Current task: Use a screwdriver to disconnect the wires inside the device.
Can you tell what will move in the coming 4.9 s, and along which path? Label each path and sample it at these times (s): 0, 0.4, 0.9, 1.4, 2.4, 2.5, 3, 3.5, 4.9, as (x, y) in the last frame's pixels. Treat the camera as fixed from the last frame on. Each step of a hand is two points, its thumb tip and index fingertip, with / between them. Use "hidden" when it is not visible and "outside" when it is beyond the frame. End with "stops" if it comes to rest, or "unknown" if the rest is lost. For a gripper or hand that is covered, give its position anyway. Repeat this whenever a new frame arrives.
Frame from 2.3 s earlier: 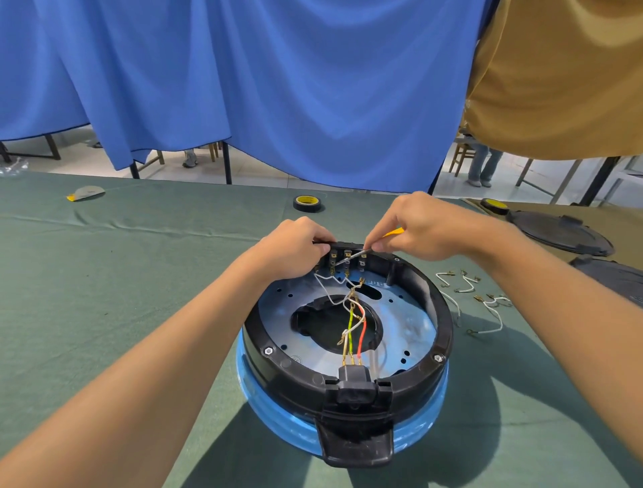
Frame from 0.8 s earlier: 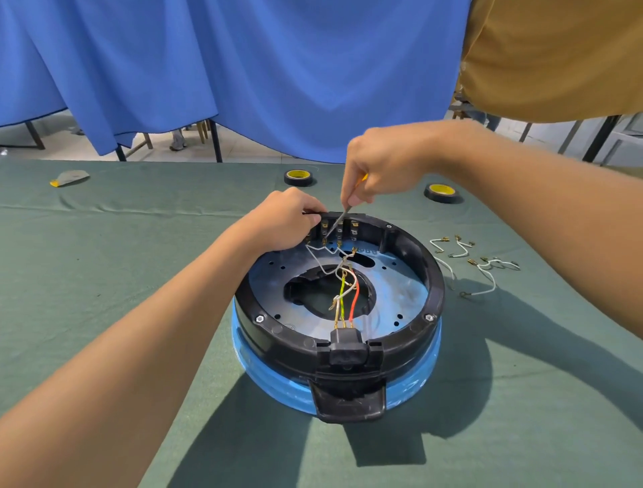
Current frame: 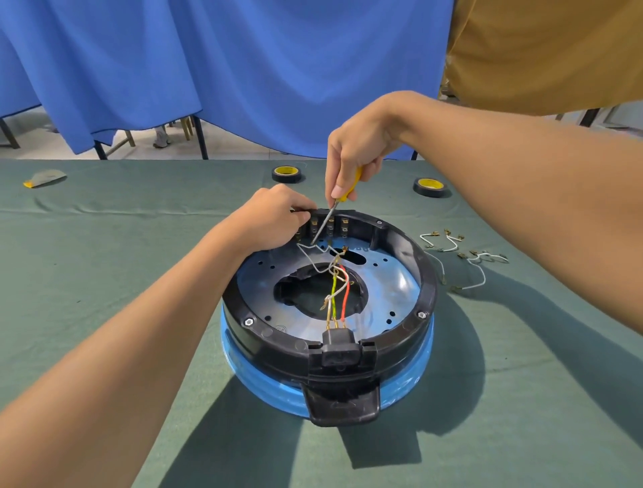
yellow-handled screwdriver: (340, 199) (347, 212) (347, 217) (343, 216) (337, 201) (338, 204) (329, 204) (327, 206) (393, 220)
left hand: (305, 207)/(320, 206) (302, 214)/(319, 213) (298, 217)/(306, 215) (301, 212)/(305, 211) (298, 213)/(302, 210) (298, 213)/(303, 209) (298, 212)/(302, 210) (299, 213)/(303, 209) (290, 236)/(283, 221)
right hand: (337, 197)/(336, 205) (339, 215)/(334, 221) (338, 218)/(336, 222) (338, 215)/(327, 223) (332, 206)/(326, 214) (332, 209)/(326, 217) (329, 196)/(321, 204) (323, 199)/(316, 207) (388, 212)/(377, 209)

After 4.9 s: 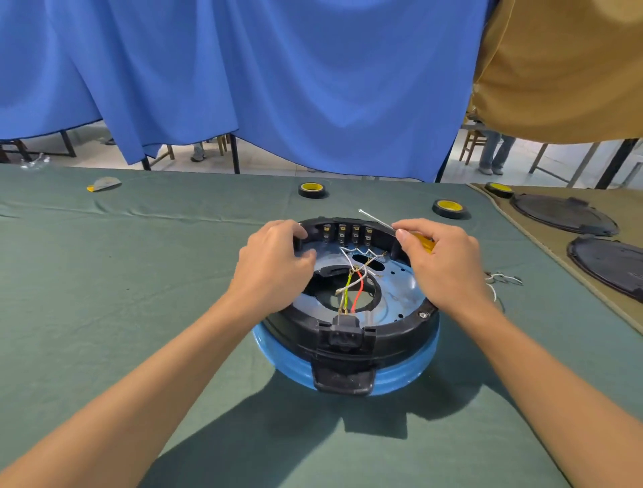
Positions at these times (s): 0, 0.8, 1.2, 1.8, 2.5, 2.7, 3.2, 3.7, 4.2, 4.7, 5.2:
round black and blue cooker base: (347, 305) (343, 285) (341, 278) (336, 272) (339, 268) (340, 267) (340, 268) (338, 269) (340, 267) (342, 268) (343, 263)
yellow-handled screwdriver: (407, 235) (393, 241) (376, 253) (362, 257) (352, 270) (352, 272) (355, 273) (342, 276) (336, 279) (338, 280) (320, 268)
left hand: (312, 244)/(307, 231) (295, 234)/(275, 220) (290, 245)/(293, 227) (287, 230)/(290, 206) (306, 220)/(307, 234) (307, 221)/(307, 235) (314, 226)/(317, 229) (295, 241)/(308, 230) (289, 239)/(311, 247) stops
right hand: (402, 227)/(392, 225) (389, 230)/(379, 225) (366, 244)/(356, 245) (350, 250)/(342, 266) (332, 257)/(331, 269) (331, 258)/(337, 269) (332, 257)/(337, 270) (322, 270)/(332, 278) (320, 275)/(350, 293) (324, 274)/(354, 295) (326, 288)/(337, 284)

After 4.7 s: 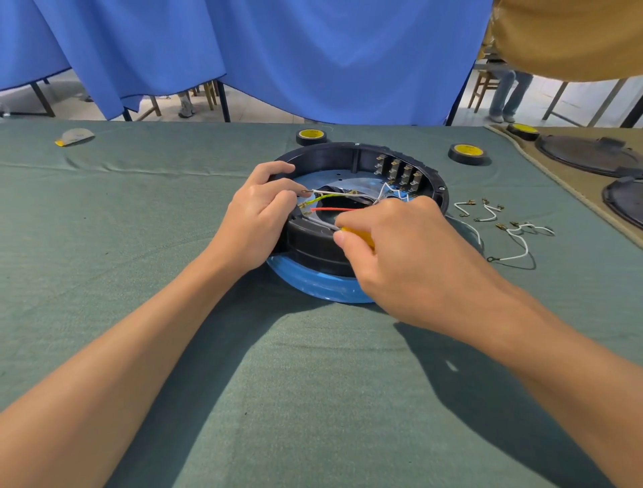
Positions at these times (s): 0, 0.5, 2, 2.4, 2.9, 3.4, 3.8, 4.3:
yellow-handled screwdriver: (349, 233) (326, 219) (326, 223) (347, 231) (328, 223) (343, 232) (332, 227) (339, 232)
right hand: (330, 228)/(370, 251) (334, 245)/(349, 238) (314, 241)/(331, 240) (333, 229)/(374, 254) (319, 239)/(340, 244) (336, 243)/(352, 253) (320, 238)/(344, 248) (324, 239)/(353, 253)

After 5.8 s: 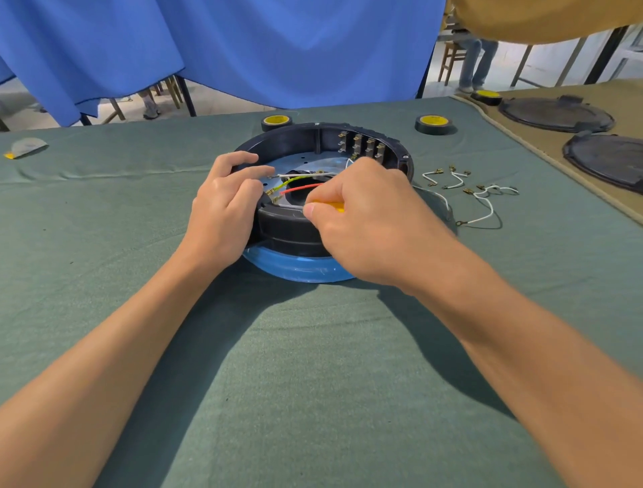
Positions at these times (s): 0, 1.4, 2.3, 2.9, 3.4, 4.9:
yellow-handled screwdriver: (323, 207) (333, 177) (503, 101) (548, 194) (498, 169) (306, 190)
red wire: (302, 187) (306, 205) (456, 129) (535, 226) (531, 230) (531, 230)
left hand: (249, 179)/(277, 171) (251, 174)/(279, 173) (315, 182)/(319, 179) (312, 182)/(321, 183) (284, 169)/(302, 161) (249, 181)/(270, 149)
right hand: (313, 203)/(331, 233) (322, 197)/(314, 199) (448, 144)/(457, 141) (515, 225)/(524, 223) (480, 181)/(480, 172) (291, 194)/(327, 202)

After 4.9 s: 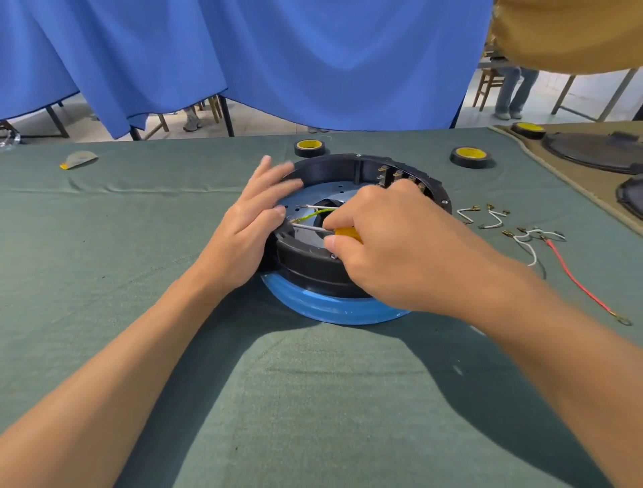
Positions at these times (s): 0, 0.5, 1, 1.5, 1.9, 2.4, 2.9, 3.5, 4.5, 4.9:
round black and blue cooker base: (344, 239) (346, 231) (354, 230) (353, 232) (352, 232) (353, 230) (353, 229) (353, 227) (353, 231) (353, 233)
yellow-handled screwdriver: (338, 231) (305, 235) (294, 232) (305, 241) (293, 231) (293, 234) (294, 232) (305, 240) (296, 232) (302, 239)
right hand: (321, 232)/(359, 247) (298, 243)/(327, 245) (294, 255)/(281, 248) (299, 255)/(314, 275) (298, 253)/(293, 260) (296, 255)/(292, 270) (299, 256)/(291, 260) (298, 246)/(319, 260) (290, 258)/(286, 247) (292, 253)/(299, 263)

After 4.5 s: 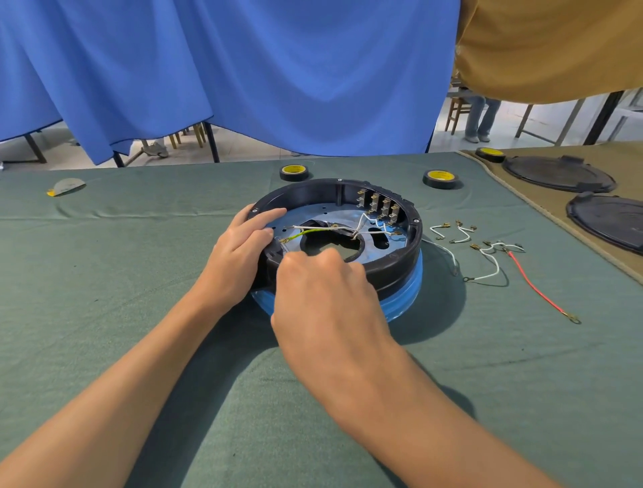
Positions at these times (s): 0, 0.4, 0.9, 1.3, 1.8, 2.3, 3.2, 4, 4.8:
yellow-handled screwdriver: (285, 251) (291, 256) (284, 250) (288, 250) (356, 206) (322, 230) (360, 154) (543, 253) (442, 235)
yellow-green wire: (307, 231) (307, 231) (307, 231) (307, 231) (307, 231) (310, 252) (313, 189) (541, 297) hidden
left hand: (267, 229)/(290, 210) (266, 229)/(290, 211) (264, 229)/(288, 212) (267, 229)/(290, 211) (267, 230)/(291, 212) (264, 232)/(289, 214) (268, 229)/(287, 207) (315, 232)/(332, 218) (262, 223)/(285, 213)
right hand: (281, 274)/(277, 265) (282, 269)/(290, 278) (287, 264)/(279, 258) (291, 266)/(284, 255) (344, 210)/(354, 220) (310, 239)/(315, 236) (314, 183)/(315, 188) (516, 282)/(545, 274) (397, 223)/(447, 275)

